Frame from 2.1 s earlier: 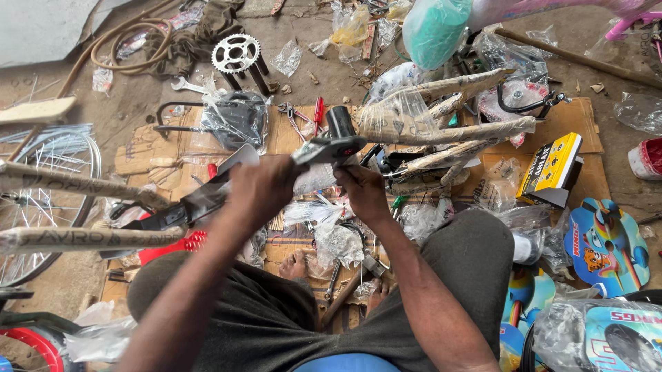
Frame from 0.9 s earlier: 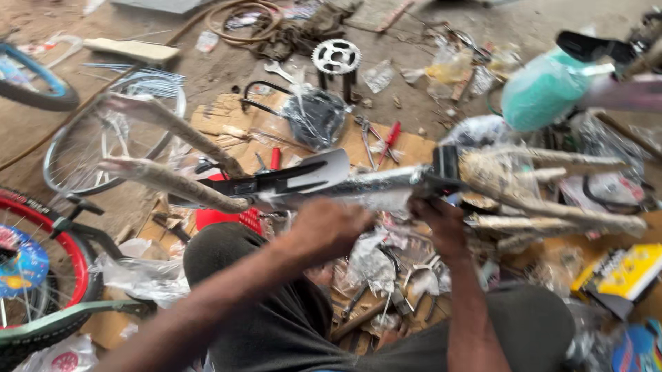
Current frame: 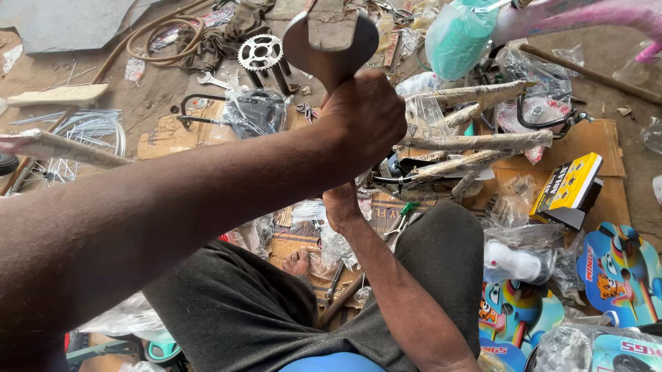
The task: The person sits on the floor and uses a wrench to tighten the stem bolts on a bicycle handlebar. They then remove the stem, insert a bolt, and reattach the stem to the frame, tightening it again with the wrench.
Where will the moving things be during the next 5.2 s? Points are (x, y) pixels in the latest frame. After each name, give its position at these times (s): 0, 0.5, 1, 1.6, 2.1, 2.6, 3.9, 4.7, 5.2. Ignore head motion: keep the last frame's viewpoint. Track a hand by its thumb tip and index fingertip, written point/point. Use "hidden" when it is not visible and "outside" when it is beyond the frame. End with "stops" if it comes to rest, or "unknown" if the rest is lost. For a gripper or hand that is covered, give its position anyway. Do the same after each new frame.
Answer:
large double-ended steel wrench: (341, 98) (304, 103) (319, 188) (291, 174) (335, 86) (353, 94) (309, 227) (312, 198) (481, 101)
short flat metal spanner lever: (361, 149) (355, 146) (348, 150) (345, 140) hidden hidden (328, 147) (328, 147) (347, 150)
left hand: (354, 139)/(347, 130) (333, 130)/(319, 129) (328, 179)/(329, 179) (303, 170)/(294, 181) (345, 124)/(338, 115) (360, 127)/(356, 114) (310, 216)/(321, 229) (266, 156)/(293, 160) (361, 171)/(357, 137)
right hand: (319, 176)/(318, 158) (311, 168)/(306, 183) (342, 178)/(336, 177) (321, 170)/(315, 170) (302, 164)/(296, 174) (300, 172)/(296, 171) (363, 173)/(369, 173) (364, 250)/(357, 229) (632, 69)/(610, 44)

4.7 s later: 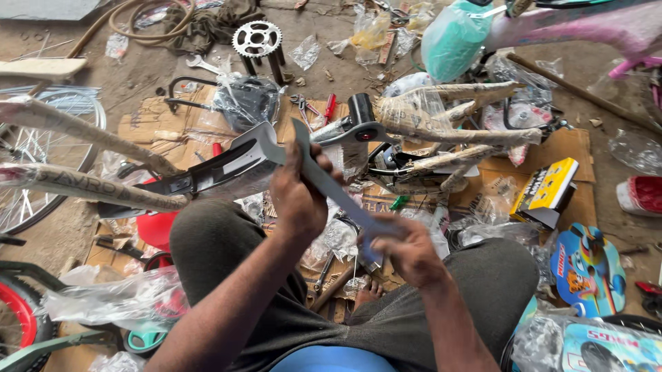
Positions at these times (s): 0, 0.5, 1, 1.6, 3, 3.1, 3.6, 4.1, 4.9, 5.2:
large double-ended steel wrench: (331, 189) (517, 103) (497, 113) (471, 84) (457, 162) (474, 169) (417, 163) (312, 185) (270, 131) (279, 148)
short flat metal spanner lever: (352, 134) (372, 142) (360, 141) (368, 137) (402, 113) (405, 111) (379, 121) (379, 121) (378, 127) (376, 128)
left hand: (290, 142)/(315, 149) (387, 165)/(385, 130) (335, 148)/(338, 138) (362, 137)/(370, 119) (420, 121)/(418, 92) (420, 148)/(414, 112) (372, 178)/(376, 151) (332, 181)/(320, 186) (325, 135)/(295, 138) (321, 145)/(294, 151)
right hand: (380, 244)/(371, 223) outside/(646, 58) (617, 82)/(581, 81) (585, 12)/(532, 36) (525, 132)/(489, 147) (539, 150)/(507, 163) (499, 155)/(482, 143) (457, 150)/(458, 154) (434, 116)/(436, 120) (435, 122)/(435, 125)

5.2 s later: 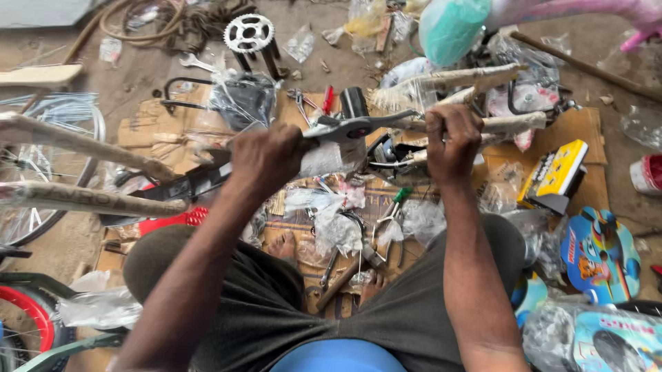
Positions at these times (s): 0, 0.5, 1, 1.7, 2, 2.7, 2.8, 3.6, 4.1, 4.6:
large double-ended steel wrench: (271, 150) (342, 171) (353, 179) (370, 191) (370, 183) (364, 166) (363, 165) (362, 180) (309, 188) (284, 99)
short flat metal spanner lever: (367, 125) (362, 124) (360, 123) (357, 122) (358, 118) (363, 136) (361, 135) (357, 134) (360, 129) (356, 126)
wrapped bicycle frame with fork: (310, 157) (300, 158) (278, 167) (299, 157) (299, 157) (299, 157) (299, 157) (299, 157) (299, 157) (318, 159)
left hand: (313, 144)/(287, 152) (346, 162)/(348, 167) (411, 164)/(417, 168) (387, 196)/(387, 196) (350, 167)/(329, 111) (354, 160)/(335, 115) (355, 161)/(333, 117) (341, 164)/(311, 124) (311, 191)/(313, 189) (312, 110)/(291, 120)
right hand: (428, 114)/(429, 117) (419, 112)/(426, 116) (401, 127)/(413, 123) (388, 205)/(372, 203) (371, 182)/(361, 192) (365, 171)/(352, 180) (363, 171)/(351, 179) (363, 187)/(354, 188) (355, 175)/(354, 178) (428, 135)/(432, 134)

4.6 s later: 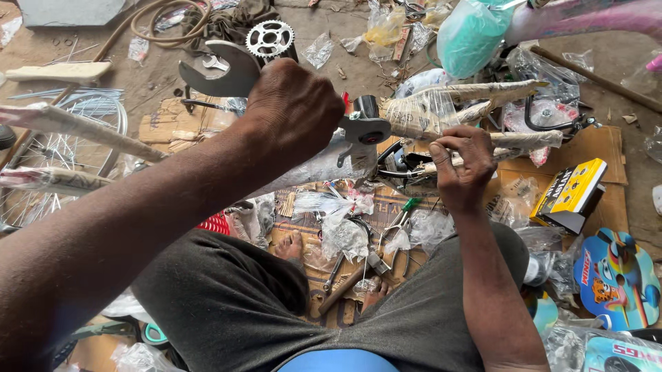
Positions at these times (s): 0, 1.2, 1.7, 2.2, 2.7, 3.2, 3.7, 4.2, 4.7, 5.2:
large double-ended steel wrench: (290, 101) (353, 100) (309, 102) (325, 83) (321, 82) (345, 124) (351, 116) (350, 118) (341, 129) (313, 143)
short flat metal spanner lever: (362, 132) hidden (364, 135) (375, 137) (369, 137) (366, 148) (370, 146) (375, 144) (381, 142) (375, 144)
wrapped bicycle frame with fork: (321, 163) (342, 169) (331, 170) (330, 171) (314, 163) stops
left hand: (317, 114)/(296, 123) (341, 127)/(360, 105) (308, 134)/(294, 134) (348, 115)/(337, 110) (344, 67)/(336, 86) (376, 129)/(341, 139) (381, 123)/(348, 132) (379, 125)/(361, 118) (375, 112)/(360, 114) (349, 116)/(342, 129)
right hand: (434, 145)/(438, 144) (436, 135)/(441, 135) (430, 133)/(437, 133) (428, 136)/(436, 133) (396, 142)/(400, 149) (341, 173)/(334, 181) (338, 168)/(339, 185) (336, 164)/(335, 178) (335, 170)/(384, 148) (360, 159)/(376, 144)

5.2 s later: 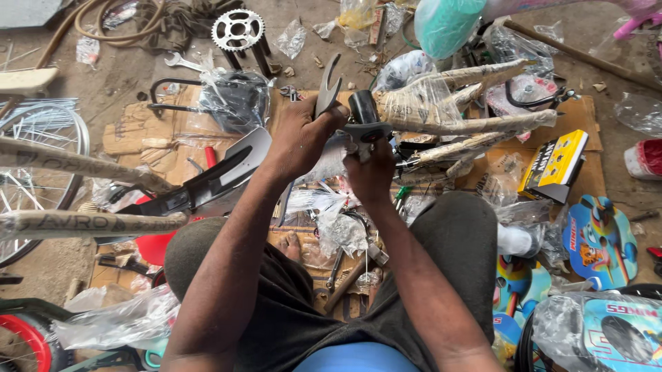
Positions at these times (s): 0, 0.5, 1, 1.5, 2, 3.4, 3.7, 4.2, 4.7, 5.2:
large double-ended steel wrench: (305, 139) (240, 180) (317, 219) (314, 194) (322, 109) (353, 89) (339, 95) (294, 116) (266, 126) (269, 134)
short flat metal spanner lever: (365, 134) (358, 136) (366, 132) (366, 132) (369, 133) hidden hidden (368, 141) (359, 147) (362, 144)
wrapped bicycle frame with fork: (321, 160) (321, 160) (321, 160) (321, 160) (324, 173) (324, 168) (323, 168) (316, 172) (314, 181) (325, 171)
left hand: (341, 109)/(333, 122) (261, 139)/(273, 156) (343, 191)/(331, 175) (326, 192)/(328, 193) (325, 106)/(307, 113) (351, 107)/(336, 106) (343, 105)/(324, 115) (328, 110)/(303, 143) (318, 134)/(300, 147) (319, 131)/(303, 146)
right hand: (350, 151)/(364, 134) (348, 165)/(360, 149) (310, 238)/(297, 237) (325, 213)/(323, 210) (447, 138)/(450, 135) (458, 114)/(459, 110) (440, 103)/(443, 112) (454, 111)/(451, 119) (459, 118)/(458, 124) (458, 113)/(459, 117)

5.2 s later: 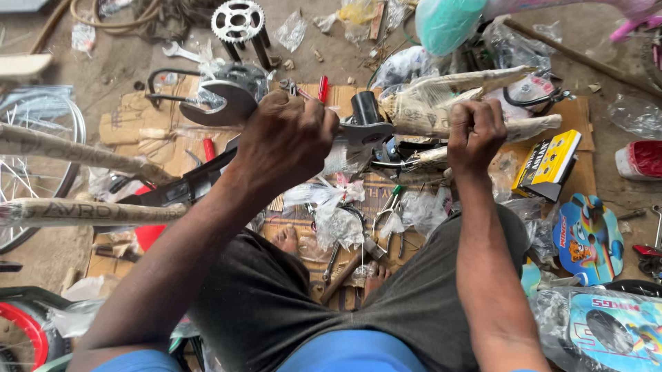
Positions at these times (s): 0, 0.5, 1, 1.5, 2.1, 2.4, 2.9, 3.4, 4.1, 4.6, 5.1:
large double-ended steel wrench: (284, 124) (263, 142) (182, 144) (363, 211) (314, 218) (314, 218) (314, 218) (314, 218) (314, 218) (314, 218) (330, 226)
wrapped bicycle frame with fork: (321, 160) (312, 158) (312, 158) (312, 158) (320, 160) (314, 161) (311, 158) (296, 160) (306, 155) stops
left hand: (325, 121)/(309, 135) (330, 137)/(336, 127) (274, 117)/(266, 106) (377, 215)/(374, 198) (288, 109)/(317, 99) (287, 97)/(321, 100) (360, 84)/(358, 92) (363, 50)/(372, 59) (349, 161)/(336, 161) (345, 198)/(329, 193) (347, 203)/(325, 213)
right hand: (460, 105)/(460, 109) (205, 156)/(205, 123) (196, 113)/(171, 79) (347, 219)/(342, 208) (388, 154)/(384, 156) (377, 155)/(385, 161) (358, 160)/(360, 168) (331, 170)/(327, 167) (316, 212)/(332, 205) (329, 216)/(340, 212) (337, 218)/(338, 222)

